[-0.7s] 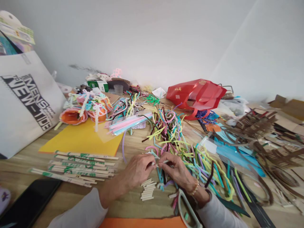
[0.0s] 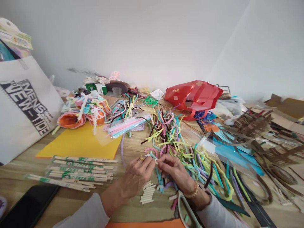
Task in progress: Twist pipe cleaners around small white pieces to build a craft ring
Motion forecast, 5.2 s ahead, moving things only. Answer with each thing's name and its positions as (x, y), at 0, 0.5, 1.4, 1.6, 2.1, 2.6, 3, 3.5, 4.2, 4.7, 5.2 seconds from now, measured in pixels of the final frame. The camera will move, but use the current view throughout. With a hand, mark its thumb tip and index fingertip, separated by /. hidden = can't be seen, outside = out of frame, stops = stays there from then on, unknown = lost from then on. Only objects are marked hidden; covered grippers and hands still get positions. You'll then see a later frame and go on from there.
left hand: (151, 167)/(154, 167) (153, 166)/(156, 167) (158, 165)/(154, 168) (155, 165)/(152, 168) (153, 165)/(157, 164) (149, 166)/(157, 164) (152, 167)/(158, 165) (157, 164)/(154, 170) (158, 163)/(155, 165) (157, 161)/(155, 163) (157, 160)/(155, 163)

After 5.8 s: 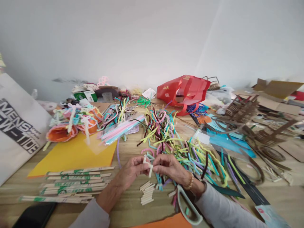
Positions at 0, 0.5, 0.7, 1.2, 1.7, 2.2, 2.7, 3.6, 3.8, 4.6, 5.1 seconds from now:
left hand: (151, 166)/(150, 168) (151, 170)/(151, 172) (151, 167)/(151, 169) (150, 164)/(150, 161) (151, 162)/(152, 162) (148, 159)/(147, 155) (147, 160)/(147, 161) (145, 159)/(147, 155) (145, 159)/(147, 155) (145, 162)/(147, 158) (139, 161)/(145, 156)
right hand: (153, 170)/(154, 171) (152, 175)/(153, 175) (153, 171)/(154, 170) (153, 168)/(153, 165) (153, 164)/(154, 167) (161, 151)/(160, 156) (177, 161)/(179, 162) (175, 160)/(176, 161) (171, 159)/(170, 156) (166, 165)/(169, 166) (161, 172)/(164, 173)

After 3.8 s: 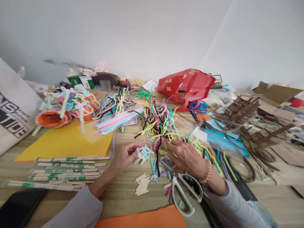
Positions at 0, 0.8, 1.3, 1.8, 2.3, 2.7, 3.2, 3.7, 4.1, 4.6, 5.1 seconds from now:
yellow-green pipe cleaner: hidden hidden hidden hidden hidden hidden hidden (144, 157) (147, 149) (145, 154) (146, 149)
left hand: (142, 151)/(145, 148) (142, 154)/(144, 151) (135, 153)/(142, 149) (132, 154)/(141, 149) (134, 153)/(141, 149) (133, 153)/(141, 149) (134, 153)/(141, 149) (135, 152)/(141, 148) (145, 151)/(148, 148) (125, 136)/(127, 144) (127, 136)/(133, 137)
right hand: (169, 154)/(168, 151) (163, 159)/(166, 160) (157, 165)/(160, 167) (146, 176)/(146, 178) (159, 149)/(156, 151) (174, 137)/(171, 135) (172, 138)/(172, 138) (153, 154)/(147, 149) (156, 156)/(151, 152) (156, 159)/(157, 164) (170, 137)/(171, 141)

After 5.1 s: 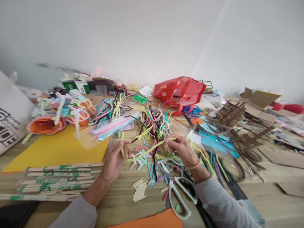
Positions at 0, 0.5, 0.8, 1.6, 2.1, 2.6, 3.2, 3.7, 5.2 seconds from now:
yellow-green pipe cleaner: (143, 154) (136, 182) (138, 171) (143, 170) (143, 168) (144, 169) (144, 161) (146, 160) (152, 181)
left hand: (125, 142)/(130, 142) (122, 143)/(125, 139) (115, 139)/(117, 137) (138, 150)/(145, 148) (142, 158)/(140, 168) (141, 156)/(141, 171) (136, 150)/(140, 154) (138, 154)/(144, 158) (149, 164)/(148, 175)
right hand: (166, 141)/(167, 145) (148, 174)/(140, 183) (140, 177)/(124, 185) (157, 147)/(150, 152) (149, 160)/(150, 169) (150, 162)/(152, 170) (154, 151)/(148, 158) (155, 148)/(152, 154) (148, 164)/(148, 166)

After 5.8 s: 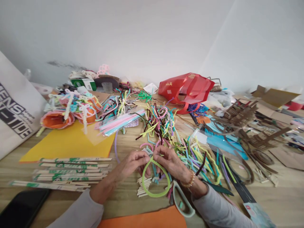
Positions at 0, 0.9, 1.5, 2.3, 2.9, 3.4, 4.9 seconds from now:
yellow-green pipe cleaner: (156, 179) (151, 178) (153, 171) (151, 171) (153, 168) (152, 170) (151, 170)
right hand: (153, 156)/(156, 160) (155, 163)/(150, 168) (156, 160)/(156, 164) (155, 162)/(153, 164) (153, 158)/(152, 161) (153, 160)/(152, 160) (157, 159)/(156, 164)

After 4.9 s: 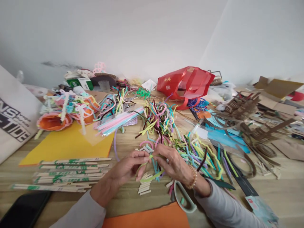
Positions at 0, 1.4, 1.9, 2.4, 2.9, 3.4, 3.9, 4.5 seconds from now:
yellow-green pipe cleaner: (150, 169) (154, 167) (153, 166) (153, 164) (154, 166) (154, 163) (155, 165) (153, 171)
left hand: (151, 159)/(150, 163) (149, 160)/(149, 163) (148, 158)/(149, 162) (150, 159)/(154, 157) (153, 158)/(150, 167) (149, 159)/(152, 159) (152, 156)/(149, 162) (153, 162)/(150, 164)

